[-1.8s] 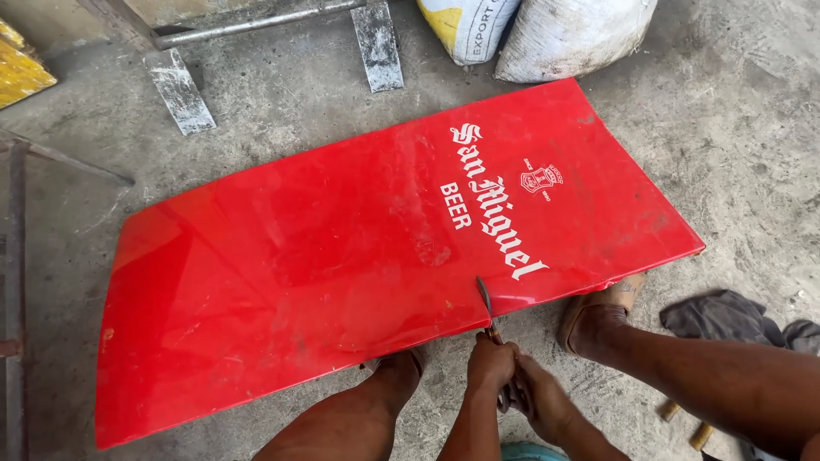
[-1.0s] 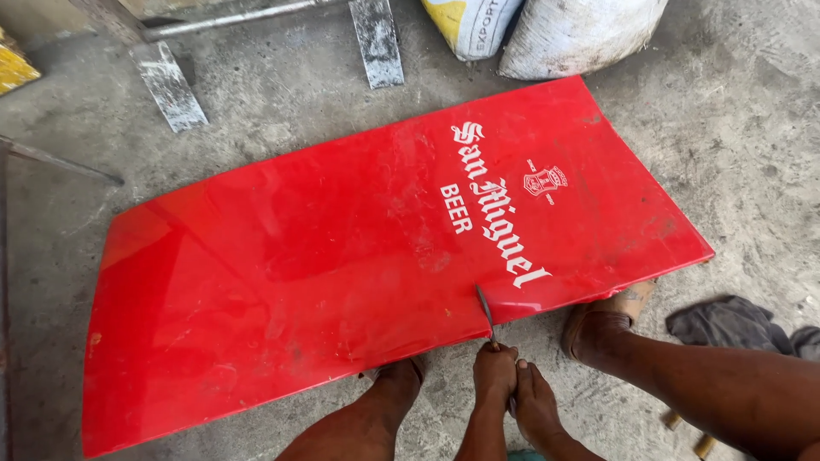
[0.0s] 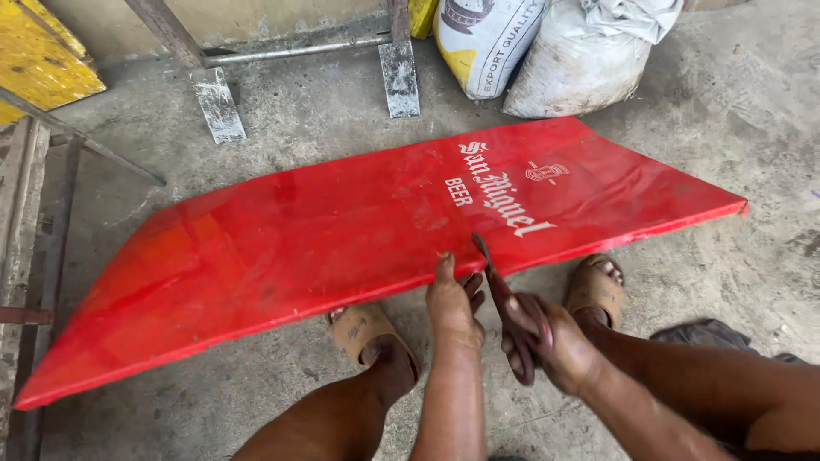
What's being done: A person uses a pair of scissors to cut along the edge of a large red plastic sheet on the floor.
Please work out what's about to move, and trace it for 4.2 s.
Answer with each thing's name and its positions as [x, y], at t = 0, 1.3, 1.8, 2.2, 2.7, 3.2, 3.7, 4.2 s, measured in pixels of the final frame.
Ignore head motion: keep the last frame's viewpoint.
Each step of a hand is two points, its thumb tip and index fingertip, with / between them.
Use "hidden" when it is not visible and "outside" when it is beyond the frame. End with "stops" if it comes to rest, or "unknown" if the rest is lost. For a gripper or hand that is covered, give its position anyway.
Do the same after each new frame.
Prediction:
red San Miguel Beer sheet: [372, 230] [421, 119] [422, 116] [417, 121] [419, 123] [422, 125] [418, 134] [388, 182]
scissors with dark red handles: [507, 307] [509, 56] [510, 72] [578, 136] [591, 296] [592, 279] [589, 276] [598, 279]
left hand: [445, 257]/[456, 261] [416, 105]/[409, 87] [413, 105]/[408, 89] [409, 104]/[403, 85] [413, 115]/[398, 88] [415, 123]/[400, 98] [411, 148]/[402, 129] [409, 222]/[417, 209]
right hand: [509, 298]/[498, 308] outside/[497, 43] [523, 9]/[499, 52] [657, 66]/[605, 104] [627, 264]/[597, 258] [632, 241]/[586, 250] [624, 243]/[581, 251] [647, 251]/[602, 252]

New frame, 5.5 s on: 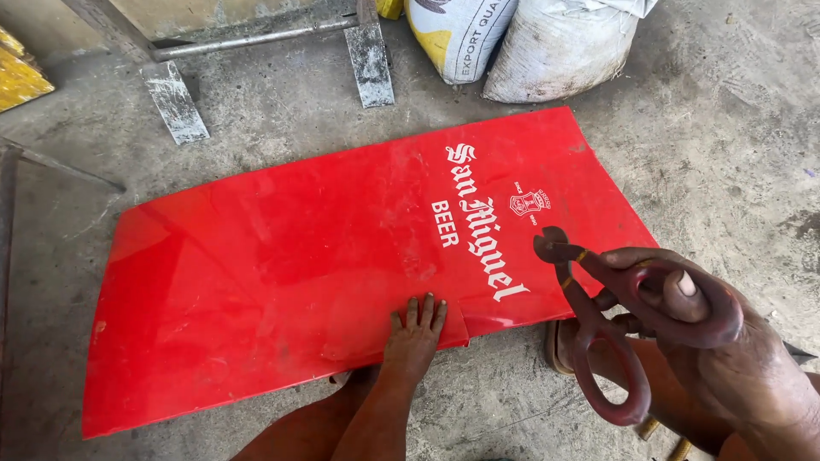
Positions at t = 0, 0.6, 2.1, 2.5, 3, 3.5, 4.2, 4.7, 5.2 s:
scissors with dark red handles: [612, 305] [610, 289] [514, 407] [480, 397] [487, 382] stops
left hand: [415, 347]/[441, 303] [422, 351]/[445, 304] [478, 362]/[512, 375] [477, 369]/[482, 362] [487, 358]/[495, 367] [452, 354]/[467, 363] [415, 343]/[427, 341] [407, 338]/[422, 338] [406, 334]/[421, 333]
right hand: [677, 280]/[616, 275] [673, 258]/[614, 259] [512, 400]/[499, 376] [487, 430]/[489, 410] [488, 430]/[479, 403] [493, 403]/[484, 411] [498, 397]/[485, 417] [504, 386]/[485, 402] [512, 389]/[492, 407]

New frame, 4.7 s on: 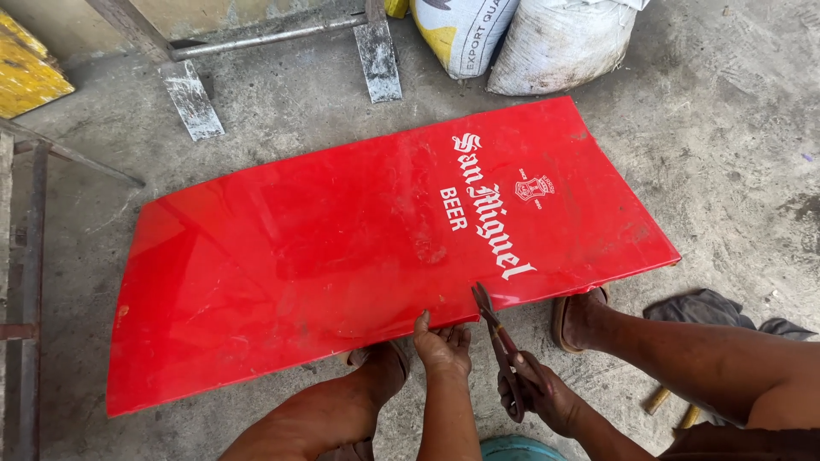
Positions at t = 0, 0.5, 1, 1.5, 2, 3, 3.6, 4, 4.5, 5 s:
red San Miguel Beer sheet: [374, 246] [371, 242] [374, 239] [371, 236] [371, 236] [372, 236] [373, 236] [371, 237] [372, 238] [363, 231]
scissors with dark red handles: [504, 348] [507, 352] [505, 342] [496, 334] [497, 331] [498, 333] [498, 334] [497, 335] [497, 335] [495, 328]
left hand: [424, 312]/[438, 313] [423, 308]/[437, 307] [423, 308]/[439, 307] [431, 311]/[439, 305] [433, 312]/[442, 307] [438, 315]/[447, 310] [437, 310]/[446, 306] [440, 310]/[448, 307] [443, 312]/[449, 308] [431, 293]/[433, 289]
right hand: [519, 352]/[501, 370] [527, 355]/[508, 374] [525, 351]/[501, 365] [507, 341]/[489, 348] [487, 354]/[494, 353] [484, 354]/[494, 356] [485, 353]/[494, 357] [485, 355]/[498, 361] [486, 357]/[496, 360] [480, 339]/[483, 342]

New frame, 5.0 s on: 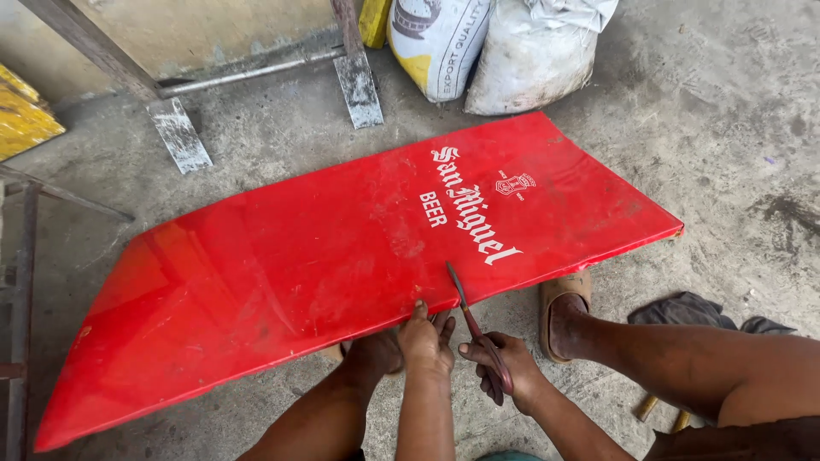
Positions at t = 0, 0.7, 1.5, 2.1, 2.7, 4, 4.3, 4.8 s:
scissors with dark red handles: [479, 336] [479, 349] [478, 346] [476, 349] stops
left hand: [418, 306]/[420, 303] [420, 315]/[420, 311] [486, 337]/[489, 344] [488, 357]/[485, 354] [500, 350]/[489, 348] [484, 344]/[495, 358] [426, 321]/[441, 316] [428, 319]/[438, 314]
right hand: [466, 346]/[470, 350] [475, 357]/[477, 374] [478, 362]/[472, 377] [469, 382]/[473, 367] [504, 361]/[482, 378] [495, 357]/[481, 372] [488, 362]/[485, 373] [478, 386]/[484, 370]

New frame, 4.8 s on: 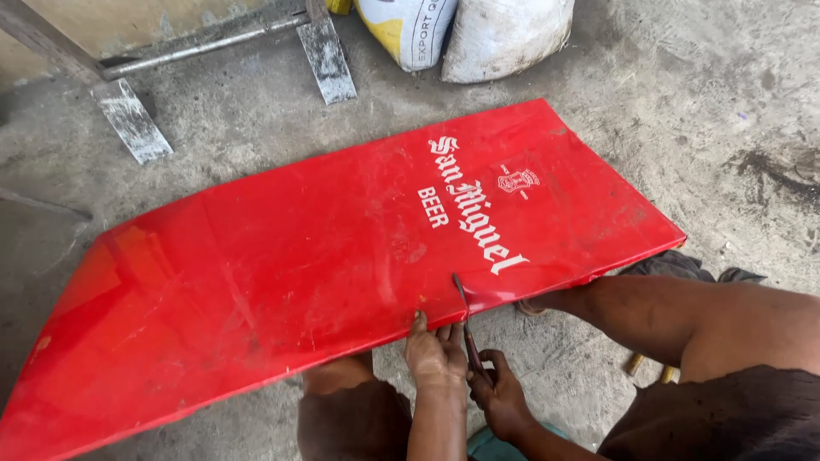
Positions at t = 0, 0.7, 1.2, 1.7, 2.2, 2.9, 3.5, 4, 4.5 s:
left hand: [418, 318]/[427, 312] [411, 315]/[418, 307] [415, 317]/[423, 309] [485, 346]/[488, 347] [483, 348]/[483, 346] [477, 344]/[488, 358] [481, 353]/[490, 355] [468, 345]/[490, 362] [386, 326]/[400, 318]
right hand: [472, 381]/[476, 362] [488, 373]/[479, 359] [473, 366]/[478, 362] [477, 364]/[479, 366] [492, 364]/[476, 366] [487, 345]/[462, 359] [482, 347]/[463, 364] [489, 343]/[471, 366] [471, 369]/[474, 360]

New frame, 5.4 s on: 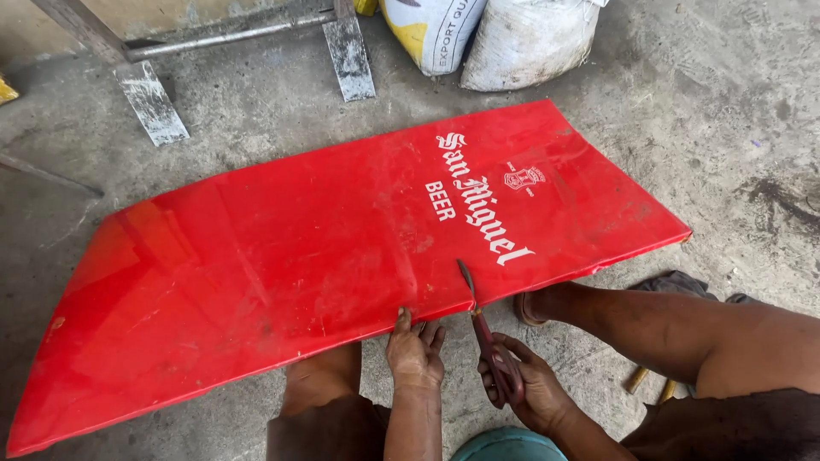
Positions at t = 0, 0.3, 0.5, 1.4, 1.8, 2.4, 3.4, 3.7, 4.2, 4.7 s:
left hand: [403, 313]/[407, 306] [402, 314]/[408, 309] [401, 313]/[408, 309] [509, 361]/[492, 338] [502, 344]/[488, 343] [498, 340]/[488, 346] [406, 312]/[422, 303] stops
right hand: [500, 360]/[490, 340] [486, 342]/[484, 343] [482, 344]/[482, 342] [501, 347]/[484, 345] [501, 330]/[464, 351] [491, 332]/[469, 351] [487, 337]/[474, 344] [478, 348]/[475, 345] [485, 336]/[472, 349] [482, 338]/[477, 335]

